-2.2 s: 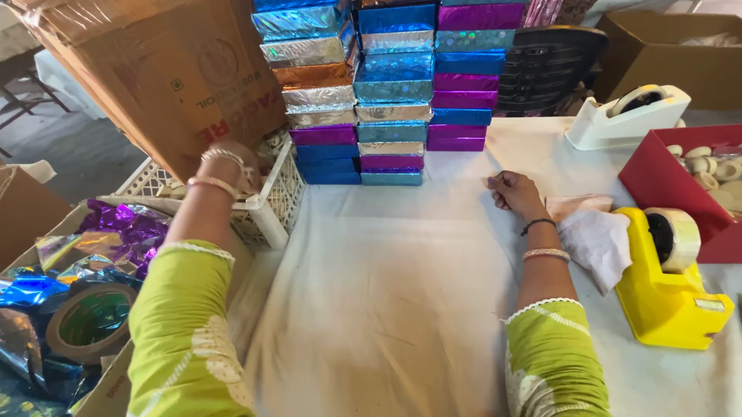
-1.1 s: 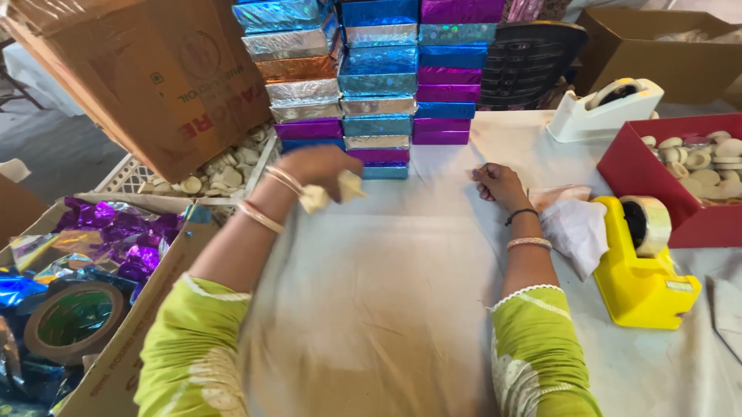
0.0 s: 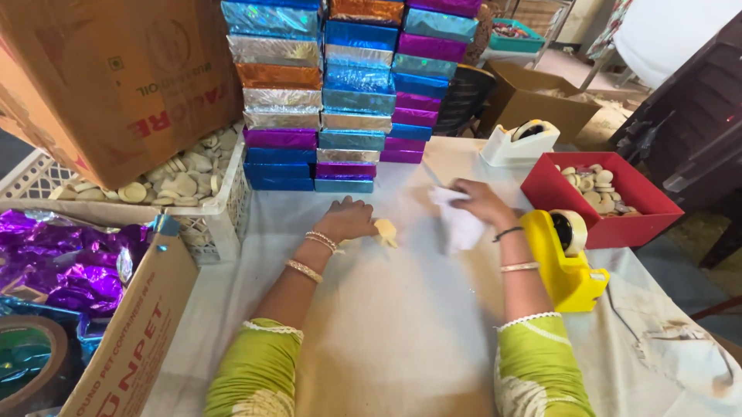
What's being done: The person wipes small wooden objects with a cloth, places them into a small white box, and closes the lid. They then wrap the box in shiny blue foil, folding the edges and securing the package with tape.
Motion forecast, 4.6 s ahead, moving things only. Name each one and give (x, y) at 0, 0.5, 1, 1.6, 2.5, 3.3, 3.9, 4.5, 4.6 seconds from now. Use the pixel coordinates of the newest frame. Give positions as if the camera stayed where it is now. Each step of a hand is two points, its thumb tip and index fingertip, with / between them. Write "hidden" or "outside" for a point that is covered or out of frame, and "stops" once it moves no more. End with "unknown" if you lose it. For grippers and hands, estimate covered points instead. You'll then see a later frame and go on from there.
wooden spinning top: (386, 231) (386, 236) (386, 241) (392, 228) (402, 207) (369, 226) stops
white wiping cloth: (459, 220) (372, 245) (395, 218) (389, 208) (411, 211) (419, 190) (398, 196) (396, 207) (397, 208)
left hand: (372, 228)/(365, 216) (359, 233)/(360, 207) (373, 224)/(369, 210) (396, 231)/(395, 203) (403, 216)/(409, 185) (342, 247)/(340, 223) (387, 188)/(397, 167) (383, 190)/(382, 184) (385, 193)/(385, 186)
right hand: (448, 208)/(449, 196) (372, 220)/(374, 214) (410, 192)/(411, 194) (395, 200)/(393, 195) (416, 193)/(407, 193) (453, 169)/(431, 172) (406, 181)/(398, 166) (389, 202)/(392, 179) (391, 198)/(395, 182)

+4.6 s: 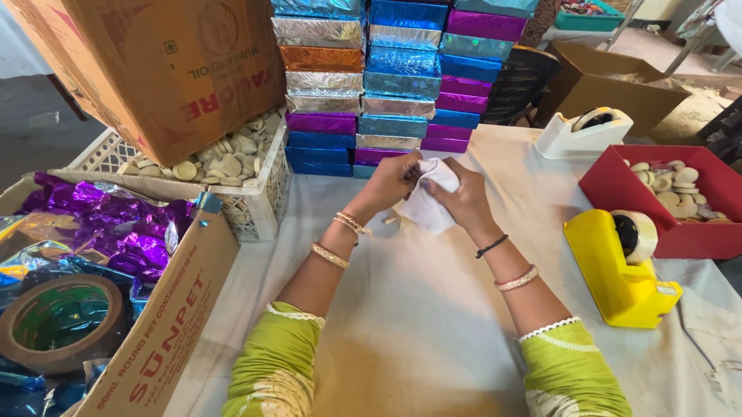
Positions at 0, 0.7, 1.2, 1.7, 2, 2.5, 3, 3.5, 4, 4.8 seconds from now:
white wiping cloth: (429, 196) (506, 190) (533, 201) stops
left hand: (418, 180)/(419, 173) (362, 200)/(361, 199) (351, 159)/(350, 158) (249, 149)/(247, 151) (248, 166)/(247, 172) (254, 170)/(252, 173) (246, 160)/(243, 160) (255, 166)/(253, 165) (249, 157)/(247, 156) (248, 91)/(243, 89)
right hand: (425, 185)/(429, 169) (500, 181)/(516, 176) (457, 203)/(473, 204) stops

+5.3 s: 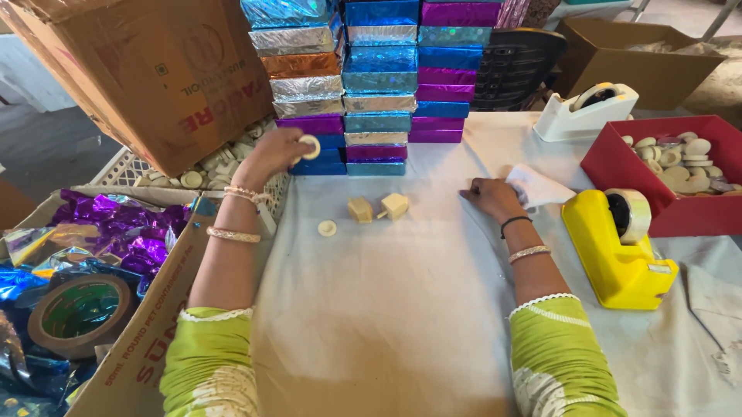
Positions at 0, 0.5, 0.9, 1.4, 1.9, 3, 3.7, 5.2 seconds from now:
white wiping cloth: (537, 188) (537, 188) (537, 188) (531, 175) (423, 171) (409, 191) (434, 208) (401, 197)
small round wooden disc: (308, 146) (266, 129) hidden hidden hidden hidden hidden hidden
left hand: (308, 143)/(300, 146) (272, 129)/(264, 130) (264, 137)/(261, 140) (332, 206)/(342, 198) (405, 162)/(408, 158) (420, 175)/(422, 161) (401, 181)/(412, 176) (400, 175)/(406, 172)
right hand: (461, 194)/(476, 197) (460, 193)/(475, 196) (465, 192)/(478, 192) (548, 176)/(557, 165) (460, 156)/(453, 147) (423, 191)/(422, 171) (431, 190)/(442, 185) (405, 188)/(405, 160)

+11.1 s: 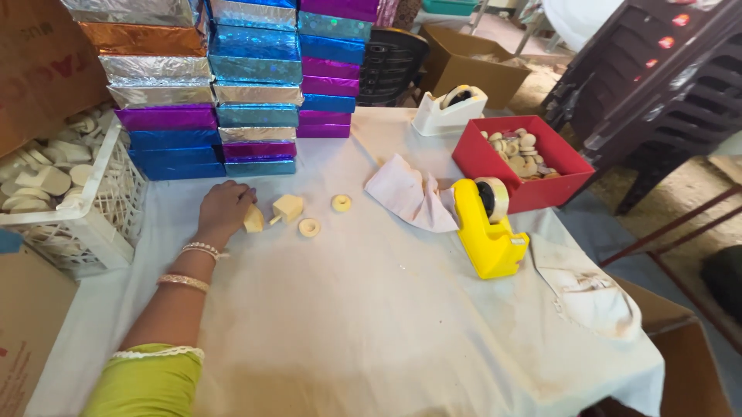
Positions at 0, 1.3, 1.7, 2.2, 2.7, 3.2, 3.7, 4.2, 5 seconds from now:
wooden spinning top: (288, 208) (288, 208) (288, 208) hidden hidden hidden (295, 213) (298, 191) (326, 227)
small white box base: hidden (294, 296) (300, 279) (322, 223) (331, 225) (340, 267) (340, 269) (331, 252) (328, 253)
printed box lid: hidden (260, 301) (277, 277) (311, 221) (373, 187) (401, 202) stops
left hand: (253, 192)/(253, 201) (252, 191)/(257, 204) (247, 188)/(251, 196) (302, 223)/(313, 176) (300, 235)/(317, 181) (312, 242)/(326, 237) (287, 223)/(291, 200) (298, 201)/(291, 180) (312, 238)/(321, 221)

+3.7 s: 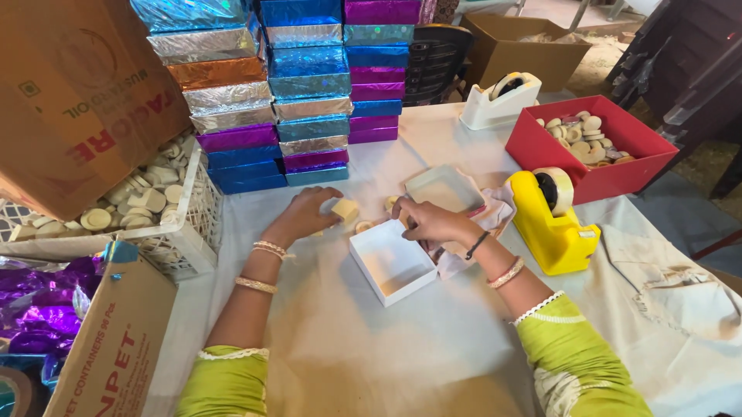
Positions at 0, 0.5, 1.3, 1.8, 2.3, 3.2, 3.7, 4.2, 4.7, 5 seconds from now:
wooden spinning top: (345, 210) (348, 188) (376, 220) (372, 217) (372, 217) (372, 217) (372, 217) (372, 217) (324, 207) (304, 199)
wooden spinning top: (308, 220) (308, 220) (308, 220) (318, 224) (335, 210) (382, 242) (376, 251) (371, 253) (324, 242) (306, 234)
small white box base: (392, 261) (382, 245) (380, 246) (377, 240) (376, 238) (379, 240) (378, 239) (377, 238) (327, 226) (309, 218)
left hand: (339, 219)/(341, 197) (349, 198)/(341, 178) (363, 232)/(371, 215) (325, 232)/(325, 208) (343, 226)/(330, 203) (386, 251)/(381, 231) (377, 263)/(387, 252) (350, 227)/(357, 205) (301, 213)/(314, 193) (281, 205)/(290, 186)
right hand: (403, 237)/(397, 216) (399, 225)/(399, 205) (398, 224)/(393, 208) (396, 221)/(388, 216) (402, 200)/(401, 196) (398, 211)/(399, 206) (397, 217)/(395, 203) (413, 210)/(412, 202) (406, 207)/(404, 198) (384, 214)/(378, 195)

